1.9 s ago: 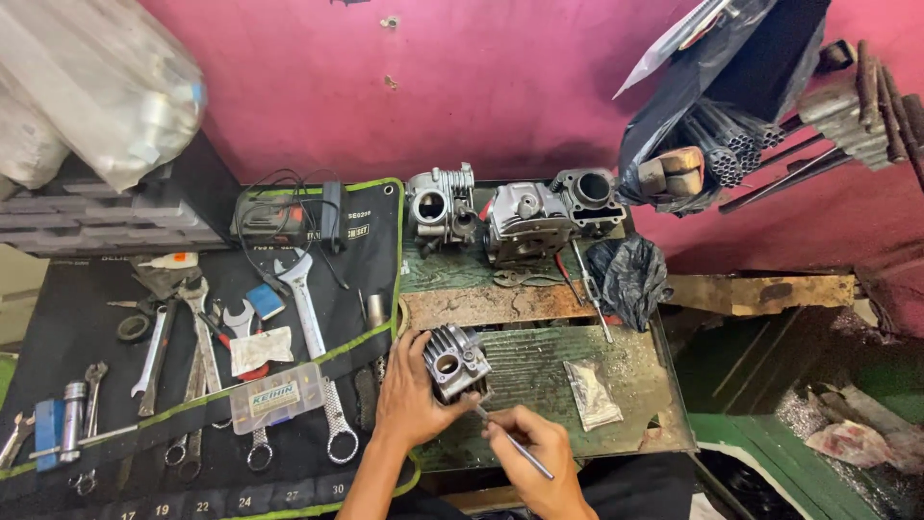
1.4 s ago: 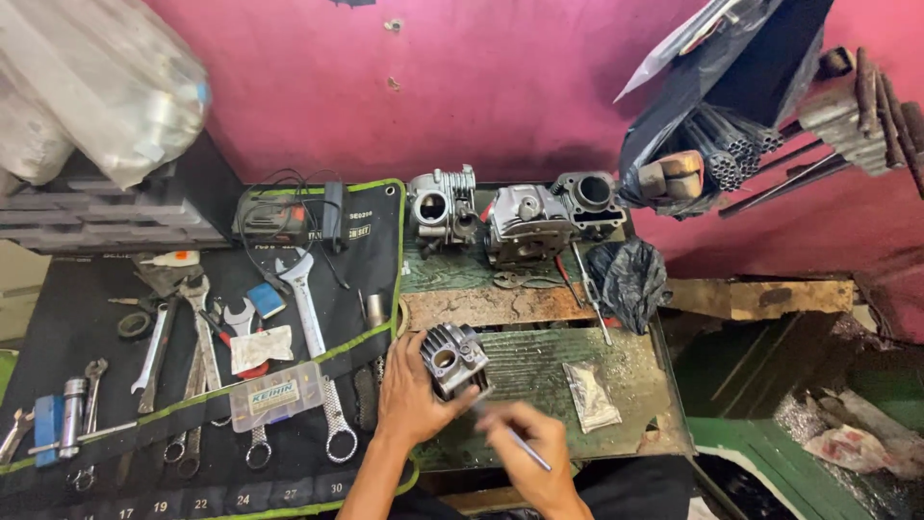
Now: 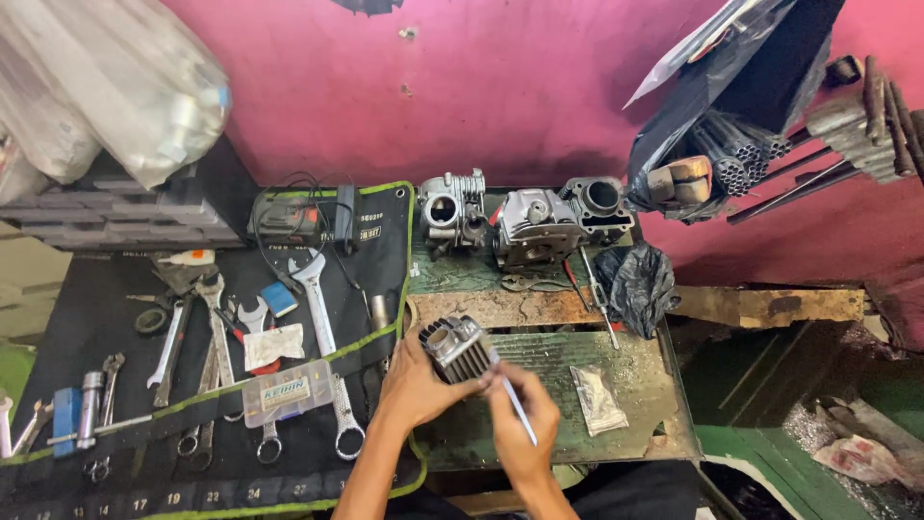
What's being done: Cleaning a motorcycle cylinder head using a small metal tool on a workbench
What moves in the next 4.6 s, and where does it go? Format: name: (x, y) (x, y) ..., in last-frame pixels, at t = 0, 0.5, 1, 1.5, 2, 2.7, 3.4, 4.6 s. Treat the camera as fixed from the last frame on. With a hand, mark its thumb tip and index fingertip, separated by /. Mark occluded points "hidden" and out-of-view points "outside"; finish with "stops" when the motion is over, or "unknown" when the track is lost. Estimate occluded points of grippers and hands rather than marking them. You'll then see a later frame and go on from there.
finned metal cylinder head: (458, 351) (459, 354) (461, 354) (462, 357) (461, 357) (468, 362) (492, 366) (479, 364)
small thin-handled brush: (514, 402) (524, 388) (497, 429) (500, 439) (523, 430) (534, 436) (600, 437) (570, 409)
left hand: (487, 382)/(417, 321) (483, 405)/(416, 321) (482, 401)/(424, 326) (483, 402)/(425, 325) (487, 404)/(428, 324) (501, 397)/(424, 340) (486, 405)/(452, 327) (477, 381)/(449, 330)
right hand: (494, 383)/(498, 367) (504, 380)/(502, 363) (481, 423)/(474, 418) (481, 423)/(475, 405) (503, 417)/(495, 404) (516, 424)/(507, 420) (592, 430)/(582, 421) (553, 395)/(552, 393)

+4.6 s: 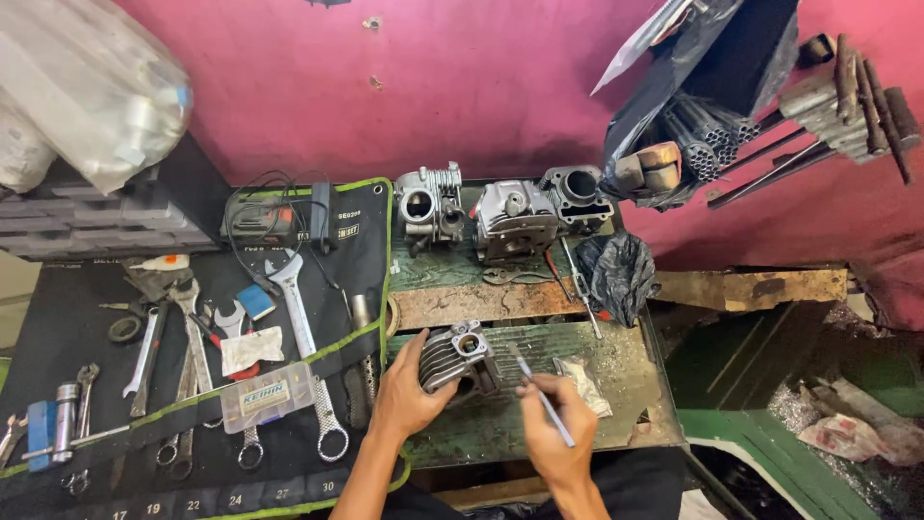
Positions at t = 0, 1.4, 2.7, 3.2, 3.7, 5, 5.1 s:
small thin-handled brush: (546, 403) (517, 406) (513, 405) (533, 405) (527, 414) (529, 392) (523, 390)
right hand: (529, 390)/(528, 388) (505, 401)/(500, 393) (500, 400)/(494, 389) (523, 398)/(522, 383) (515, 411)/(515, 393) (516, 391)/(513, 386) (509, 389)/(504, 385)

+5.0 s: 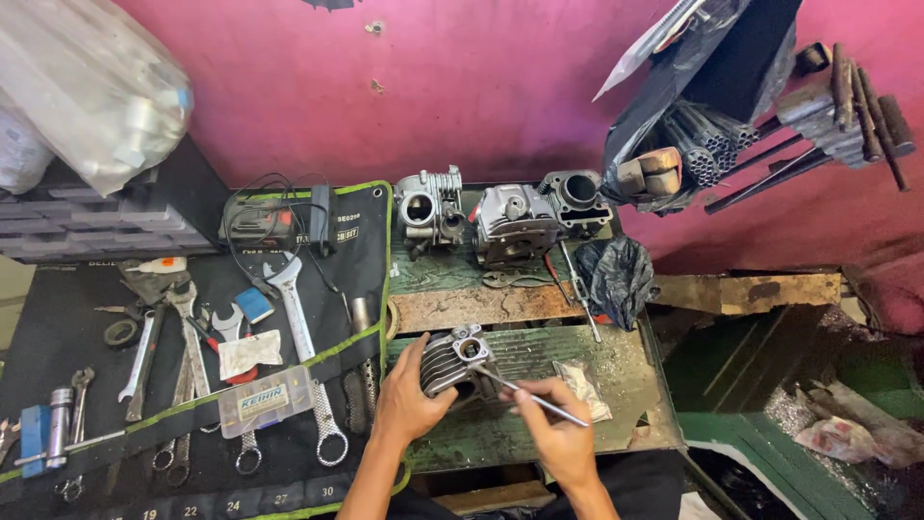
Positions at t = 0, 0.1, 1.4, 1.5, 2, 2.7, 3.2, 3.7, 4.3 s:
small thin-handled brush: (531, 397) (525, 395) (537, 369) (538, 368) (529, 382) (520, 393) (521, 389) (491, 410) (528, 376)
right hand: (518, 396)/(515, 391) (511, 394)/(506, 390) (519, 371)/(516, 367) (521, 370)/(518, 368) (509, 378)/(514, 392) (509, 374)/(502, 410) (499, 380)/(503, 387) (478, 399)/(481, 402) (510, 363)/(502, 379)

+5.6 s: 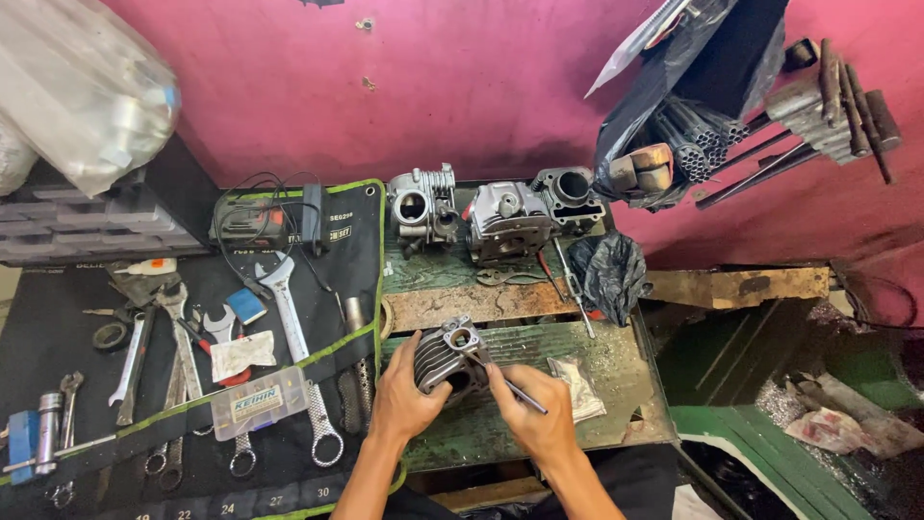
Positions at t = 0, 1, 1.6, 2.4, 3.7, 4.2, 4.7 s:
small thin-handled brush: (511, 386) (516, 380) (517, 391) (523, 366) (509, 371) (509, 371) (496, 388)
right hand: (490, 374)/(499, 393) (494, 369)/(509, 397) (500, 378)/(503, 387) (502, 364)/(498, 361) (487, 350)/(509, 387) (483, 358)/(504, 376) (471, 371)/(485, 389)

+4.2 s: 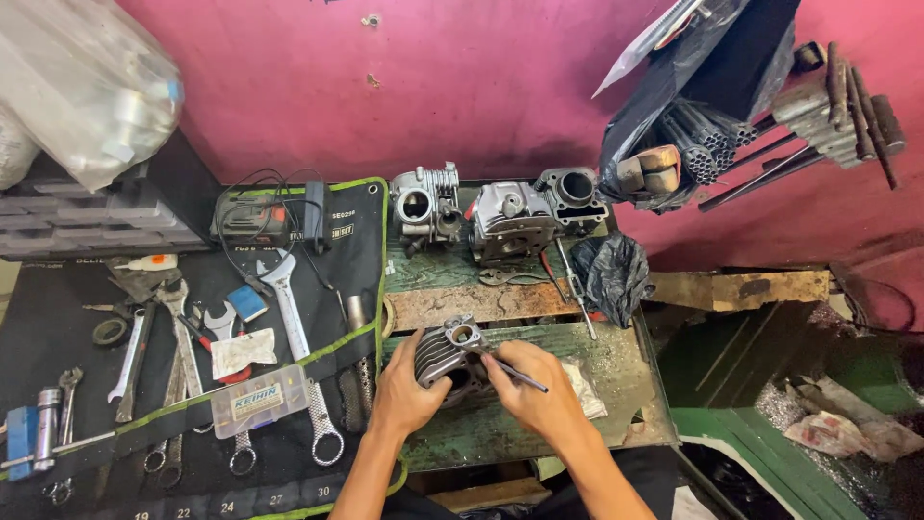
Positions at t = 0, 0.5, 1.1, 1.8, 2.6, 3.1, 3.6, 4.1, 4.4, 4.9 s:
small thin-handled brush: (513, 373) (499, 390) (517, 371) (557, 394) (530, 375) (525, 378) (507, 408) (517, 411) (514, 404) (535, 403)
right hand: (486, 360)/(507, 378) (474, 372)/(488, 391) (487, 353)/(495, 395) (526, 379)/(521, 367) (507, 366)/(501, 359) (495, 371)/(495, 365) (488, 392)/(489, 385) (497, 399)/(490, 388) (491, 394)/(490, 378) (512, 388)/(502, 379)

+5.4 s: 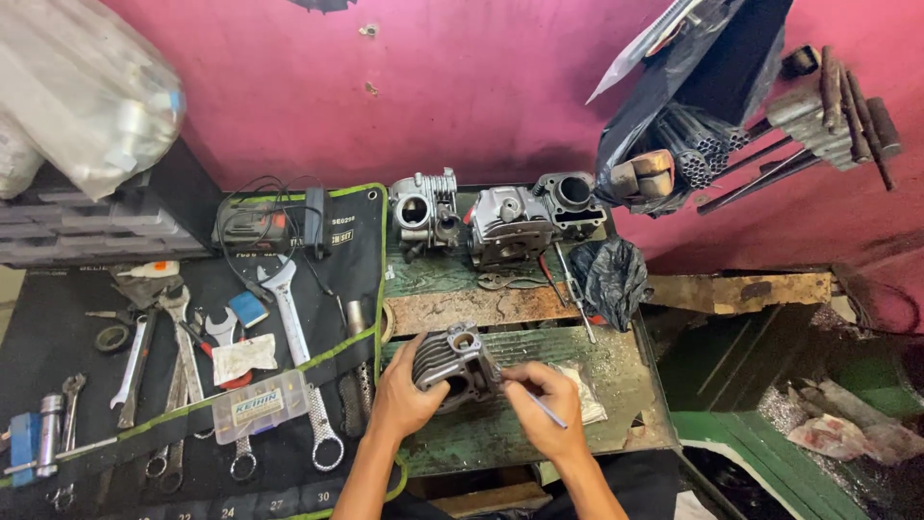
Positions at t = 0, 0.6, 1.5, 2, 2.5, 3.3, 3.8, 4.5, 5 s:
small thin-handled brush: (534, 399) (534, 403) (545, 390) (540, 391) (535, 388) (535, 405) (528, 398) (514, 415) (516, 406)
right hand: (507, 384)/(499, 379) (509, 398)/(496, 399) (518, 380)/(510, 380) (522, 383)/(511, 381) (514, 372)/(503, 367) (521, 402)/(505, 398) (511, 383)/(498, 378) (497, 399)/(491, 381) (498, 392)/(490, 377)

